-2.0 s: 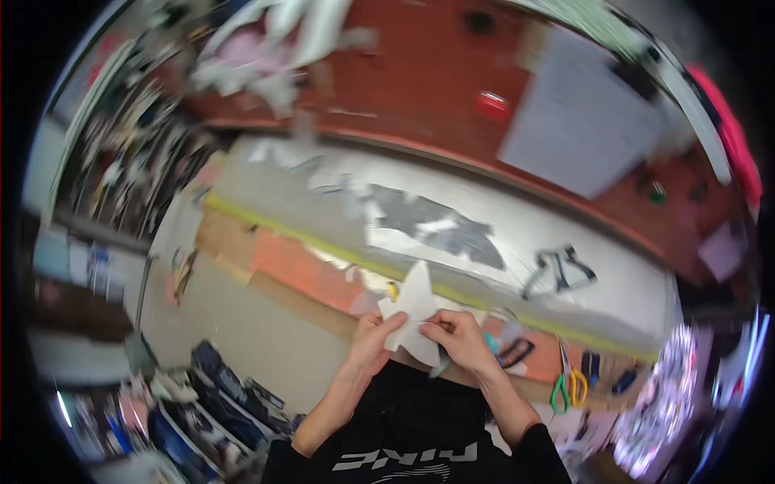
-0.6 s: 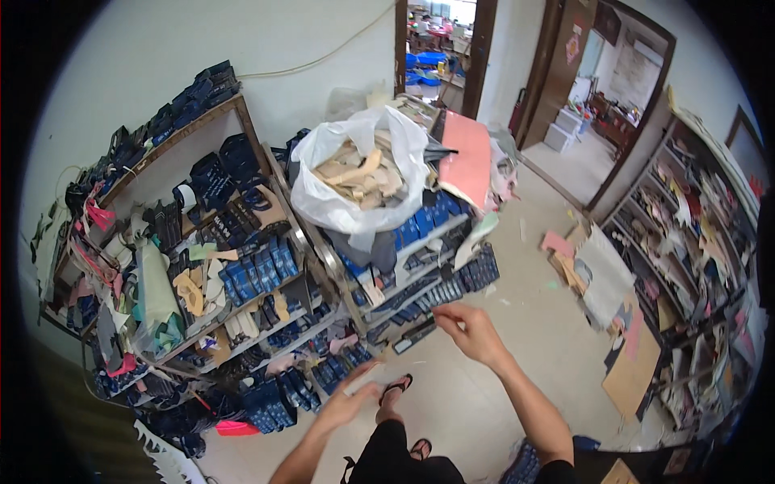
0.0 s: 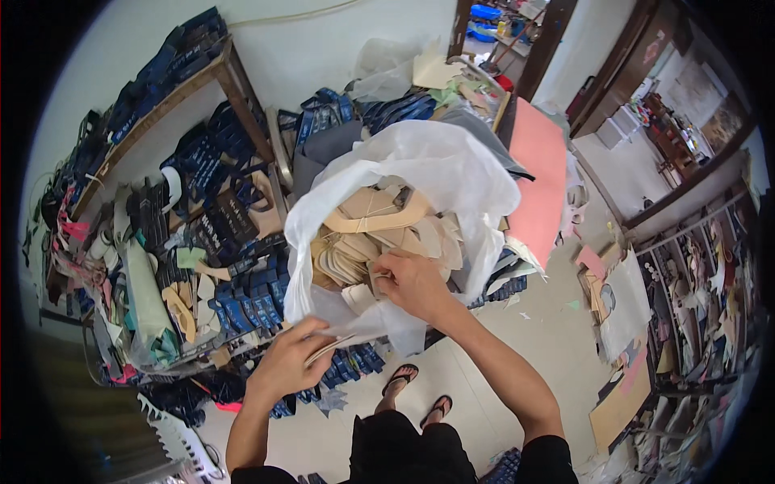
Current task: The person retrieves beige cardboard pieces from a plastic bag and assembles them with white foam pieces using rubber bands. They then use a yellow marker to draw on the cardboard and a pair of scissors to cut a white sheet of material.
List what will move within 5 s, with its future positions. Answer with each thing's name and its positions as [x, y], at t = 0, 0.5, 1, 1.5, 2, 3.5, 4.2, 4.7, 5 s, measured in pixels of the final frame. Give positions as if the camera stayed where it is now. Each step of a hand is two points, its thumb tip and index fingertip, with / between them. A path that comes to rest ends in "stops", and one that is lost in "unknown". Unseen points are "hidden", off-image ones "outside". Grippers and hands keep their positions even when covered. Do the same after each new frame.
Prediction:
cream-white butterfly-shaped foam pieces: [339, 344] [325, 372] [317, 370] [320, 368] [323, 367] [327, 374] [333, 370] [322, 353] [315, 333]
white plastic bag of cut pieces: [397, 230] [369, 226] [351, 225] [358, 223] [361, 226] [336, 237] [337, 237] [357, 232] [374, 227]
left hand: [330, 356]/[333, 342] [317, 380]/[320, 366] [306, 377]/[311, 362] [306, 378]/[313, 357] [311, 376]/[319, 356] [313, 385]/[320, 364] [322, 380]/[325, 363] [319, 367]/[319, 352] [313, 346]/[311, 327]
right hand: [385, 280]/[385, 272] [374, 305]/[367, 280] [396, 217]/[378, 196] [392, 201]/[385, 174] [392, 266]/[374, 224] [369, 265]/[360, 259] [362, 267]/[355, 248] [357, 257]/[361, 247] [377, 189]/[374, 193]

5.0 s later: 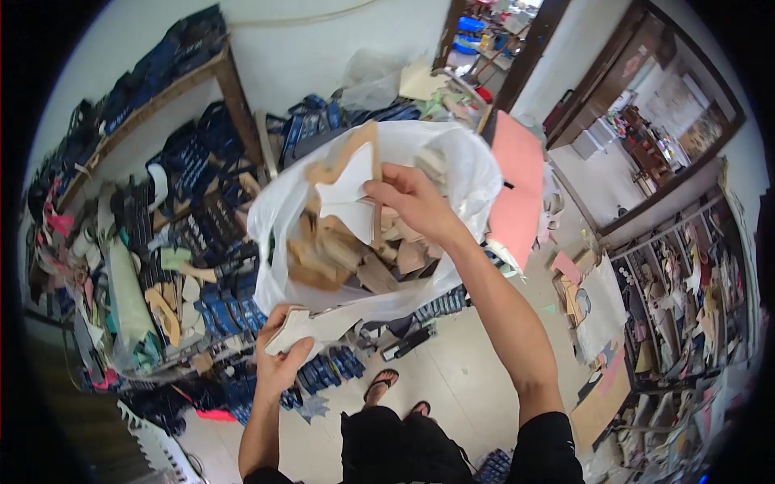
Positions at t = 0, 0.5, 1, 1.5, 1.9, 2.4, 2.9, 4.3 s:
cream-white butterfly-shaped foam pieces: [310, 327] [498, 380] outside outside stops
white plastic bag of cut pieces: [375, 220] [476, 272] hidden hidden hidden hidden hidden hidden
stack of beige butterfly-shaped cardboard pieces: [350, 188] [564, 425] outside outside outside outside outside outside
rubber band: [349, 201] outside outside outside outside outside outside hidden
left hand: [309, 338]/[306, 321] [480, 384]/[480, 370] outside outside outside outside outside outside
right hand: [373, 189]/[368, 193] [568, 437]/[570, 428] outside outside outside outside outside outside

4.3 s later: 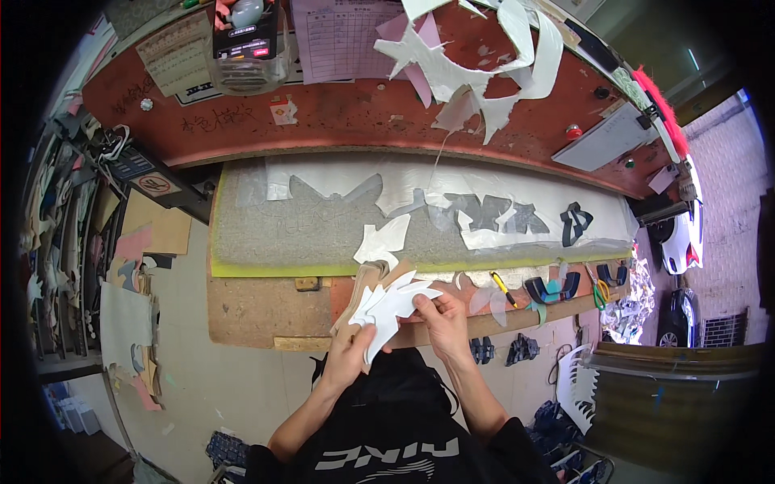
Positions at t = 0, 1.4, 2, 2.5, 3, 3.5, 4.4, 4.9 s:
stack of beige butterfly-shaped cardboard pieces: [368, 302] [297, 302] [313, 314] [392, 307] [396, 280] [418, 285] [405, 304] [383, 297]
white butterfly-shaped cutout: [396, 302] [403, 286] [379, 242] stops
small stack of white butterfly-shaped cutouts: [371, 307] [306, 300] [324, 310] [417, 312] [493, 297] [477, 315] stops
left hand: [379, 330]/[378, 311] [313, 319]/[303, 302] [329, 330]/[325, 313] [392, 323]/[398, 308] [381, 292]/[394, 279] [405, 290]/[420, 278] [395, 317]/[412, 304] [387, 319]/[390, 298]
right hand: [416, 298]/[411, 292] [427, 266]/[423, 269] [388, 284]/[386, 268] [431, 309]/[429, 299] [495, 295]/[495, 287] [495, 300]/[507, 284] [443, 320]/[432, 312] [465, 249]/[456, 238]

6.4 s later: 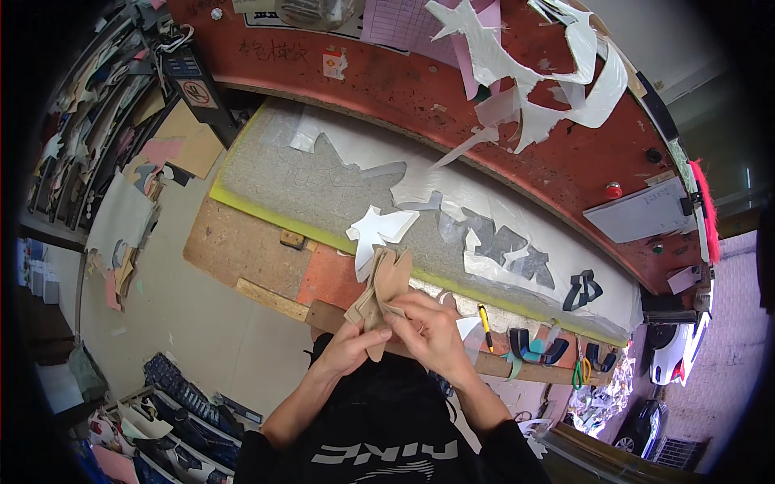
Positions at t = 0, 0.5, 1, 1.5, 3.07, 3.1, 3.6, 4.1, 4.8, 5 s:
stack of beige butterfly-shaped cardboard pieces: [381, 296] [364, 284] [280, 283] [375, 323] [393, 296] [395, 295] [320, 287] [416, 309] [430, 337] [427, 336]
small stack of white butterfly-shaped cutouts: [461, 327] [461, 327] [461, 327] [461, 327] [461, 327] [461, 327] [461, 327] [457, 336] [451, 353] [446, 355]
matte beige butterfly-shaped cardboard piece: hidden [428, 278] [379, 263] [384, 245] stops
glossy pinkish-beige butterfly-shaped piece: hidden hidden hidden hidden [371, 304] [370, 303] [379, 238] stops
left hand: [384, 328]/[392, 306] [366, 301]/[377, 286] [278, 293]/[293, 282] [372, 327]/[385, 320] [372, 295]/[392, 278] [368, 293]/[388, 276] [318, 298]/[341, 280] [401, 311]/[426, 302] [421, 354]/[444, 336] [429, 352]/[433, 336]
right hand: [394, 317]/[390, 307] [437, 293]/[436, 289] [401, 252]/[399, 247] [395, 323]/[386, 286] [417, 312]/[422, 307] [424, 306]/[429, 304] [428, 260]/[432, 259] [454, 306]/[465, 282] [450, 322]/[456, 299] [456, 326]/[465, 308]

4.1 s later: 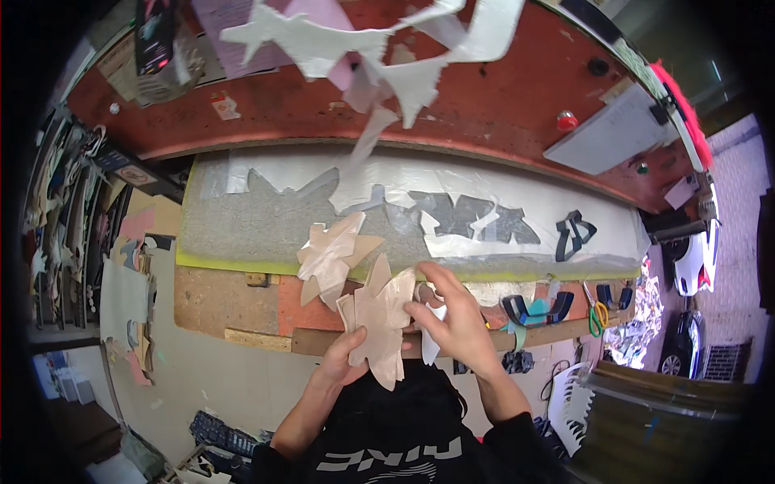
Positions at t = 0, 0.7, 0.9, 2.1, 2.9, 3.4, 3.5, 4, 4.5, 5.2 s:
stack of beige butterfly-shaped cardboard pieces: [379, 317] [404, 341] [404, 338] [380, 345] [325, 344] [324, 359] [324, 356] [325, 373] [307, 343] [327, 338]
small stack of white butterfly-shaped cutouts: [431, 333] [465, 343] [462, 345] [420, 320] [306, 324] [340, 350] [342, 342] hidden hidden hidden
rubber band: [388, 320] [388, 320] [388, 320] [388, 320] [388, 320] [388, 320] [388, 320] [388, 320] [389, 318] [369, 326]
left hand: [360, 326]/[393, 305] [387, 366]/[421, 334] [405, 357]/[414, 334] [371, 350]/[380, 338] [309, 367]/[276, 322] [301, 362]/[289, 319] [301, 356]/[305, 330] [309, 377]/[335, 372] [306, 360]/[323, 352] [327, 357]/[348, 348]
right hand: [416, 304]/[422, 275] [424, 318]/[427, 291] [435, 318]/[441, 296] [407, 337]/[400, 327] [355, 341]/[348, 333] [347, 355]/[338, 352] [347, 354]/[340, 344] [363, 344]/[350, 344] [405, 315]/[412, 312] [368, 332]/[368, 307]

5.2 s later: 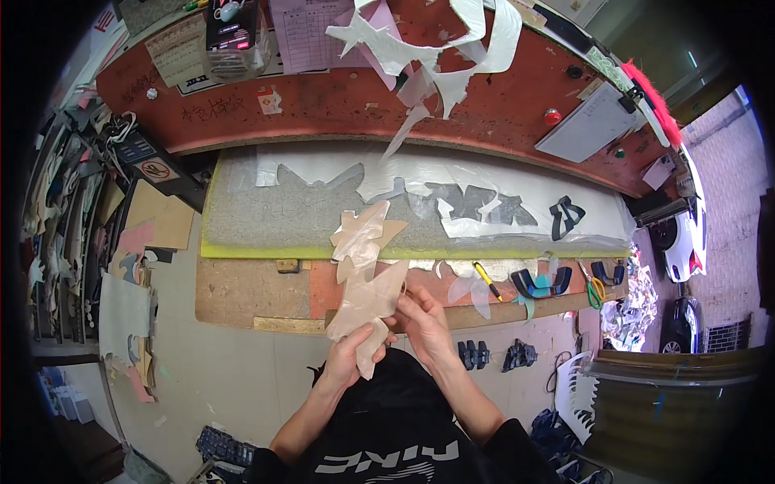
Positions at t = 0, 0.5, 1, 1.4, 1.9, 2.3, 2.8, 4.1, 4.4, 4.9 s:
stack of beige butterfly-shaped cardboard pieces: [367, 309] [354, 307] [356, 303] [368, 310] [395, 377] [262, 319] [314, 430] outside outside hidden
rubber band: [404, 294] [414, 303] [413, 298] [393, 305] [383, 334] [316, 316] [327, 414] hidden hidden hidden
left hand: [369, 325]/[385, 317] [359, 331]/[375, 312] [358, 314]/[376, 312] [370, 320]/[382, 322] [382, 383]/[394, 383] [240, 327]/[269, 303] [309, 439]/[323, 419] unknown
right hand: [404, 299]/[401, 279] [409, 300]/[411, 271] [406, 288]/[397, 270] [393, 295]/[379, 285] [367, 319]/[353, 279] [412, 312]/[405, 273] [310, 388]/[291, 366] outside outside [312, 397]/[309, 385]

